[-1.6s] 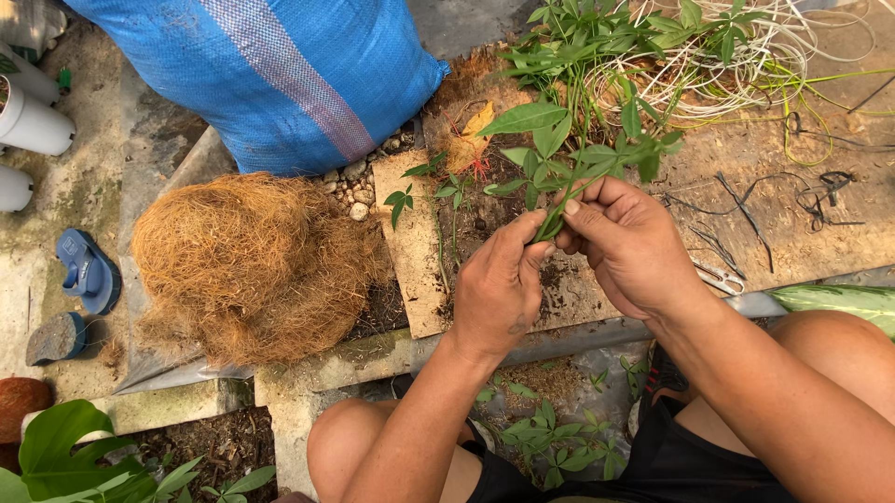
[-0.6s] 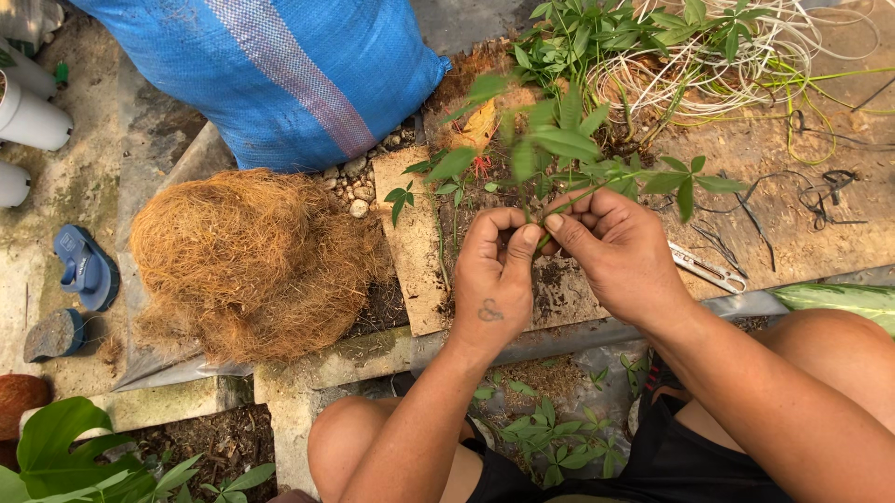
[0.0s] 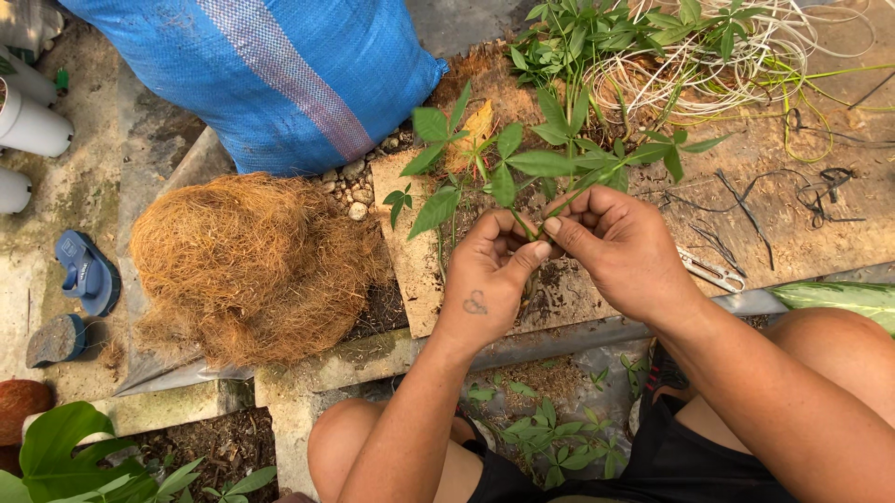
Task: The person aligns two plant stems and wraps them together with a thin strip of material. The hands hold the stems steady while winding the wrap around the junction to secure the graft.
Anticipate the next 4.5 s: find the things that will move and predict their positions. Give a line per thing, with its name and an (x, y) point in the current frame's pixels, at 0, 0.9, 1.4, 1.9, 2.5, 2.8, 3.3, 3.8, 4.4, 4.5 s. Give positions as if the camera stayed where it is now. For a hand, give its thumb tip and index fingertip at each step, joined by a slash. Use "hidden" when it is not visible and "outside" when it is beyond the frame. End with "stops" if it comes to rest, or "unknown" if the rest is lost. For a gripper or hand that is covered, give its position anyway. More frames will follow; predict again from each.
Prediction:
left hand: (547, 247)/(536, 236) (517, 231)/(504, 225) (519, 230)/(512, 226) (518, 232)/(515, 213) (521, 234)/(518, 216) (529, 233)/(525, 203) (536, 232)/(531, 198) (535, 229)/(531, 216) stops
right hand: (552, 224)/(549, 221) (532, 237)/(528, 233) (538, 230)/(538, 226) (539, 234)/(539, 217) (540, 237)/(536, 222) (547, 234)/(544, 215) (550, 233)/(544, 214) (552, 231)/(556, 215) stops

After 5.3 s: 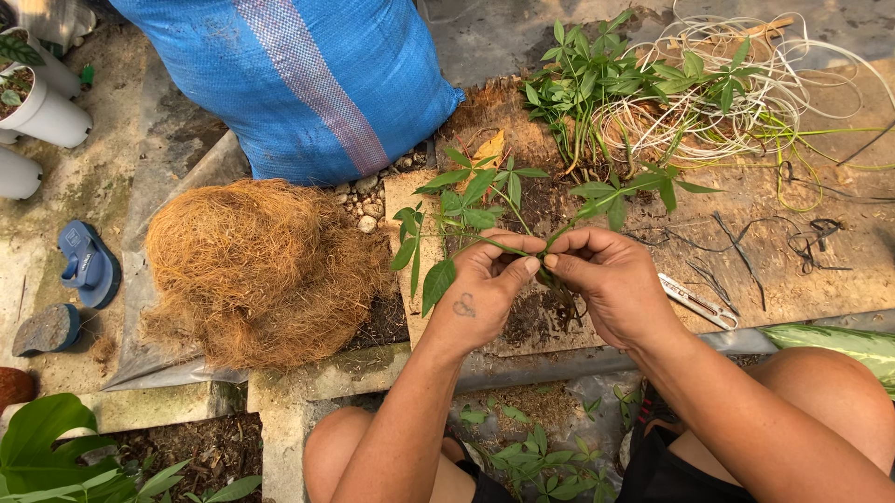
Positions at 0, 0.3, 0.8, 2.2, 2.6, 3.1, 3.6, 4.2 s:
left hand: (536, 261)/(543, 250) (534, 258)/(541, 248) (536, 264)/(544, 258) (541, 261)/(543, 234) (546, 260)/(548, 224) (545, 257)/(549, 227) (536, 248)/(543, 230) (519, 231)/(526, 227)
right hand: (555, 262)/(554, 249) (551, 264)/(549, 251) (550, 266)/(547, 250) (560, 255)/(559, 247) (563, 256)/(564, 245) (565, 253)/(565, 239) (567, 252)/(564, 233) (562, 255)/(555, 241)

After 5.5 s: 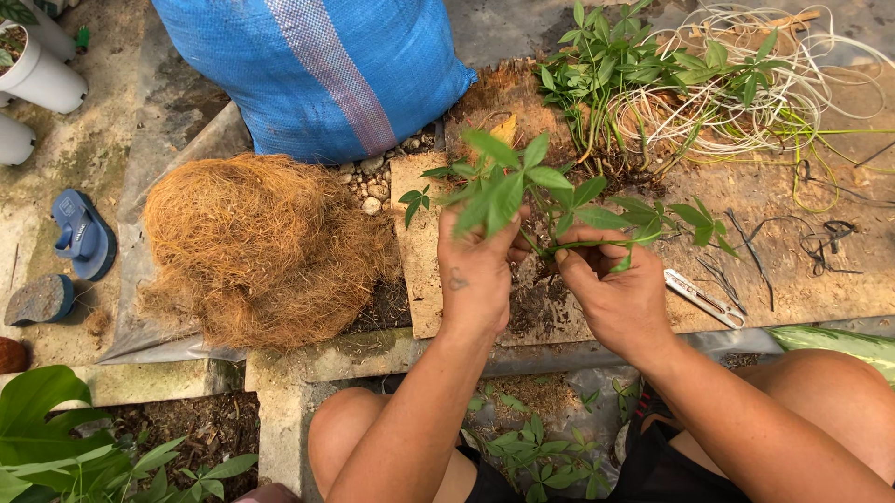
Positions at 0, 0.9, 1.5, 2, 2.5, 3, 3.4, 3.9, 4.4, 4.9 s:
bunch of leafy green seedlings: (548, 249) (557, 240) (548, 245) (546, 247) (552, 243) (561, 234) (555, 235) (555, 238) (561, 237) (563, 242)
left hand: (515, 214)/(503, 203) (552, 235)/(494, 200) (533, 225)/(526, 206) (536, 229)/(545, 218) (552, 252)/(552, 209) (550, 240)/(462, 178) (545, 240)/(473, 189) (549, 246)/(553, 234) (552, 246)/(558, 235) (551, 246)/(556, 242)
right hand: (563, 256)/(560, 243) (570, 248)/(563, 235) (563, 257)/(560, 241) (559, 262)/(554, 244) (567, 255)/(561, 237) (576, 246)/(572, 227) (570, 248)/(566, 230) (569, 250)/(564, 238) (578, 245)/(572, 230) (578, 252)/(572, 234)

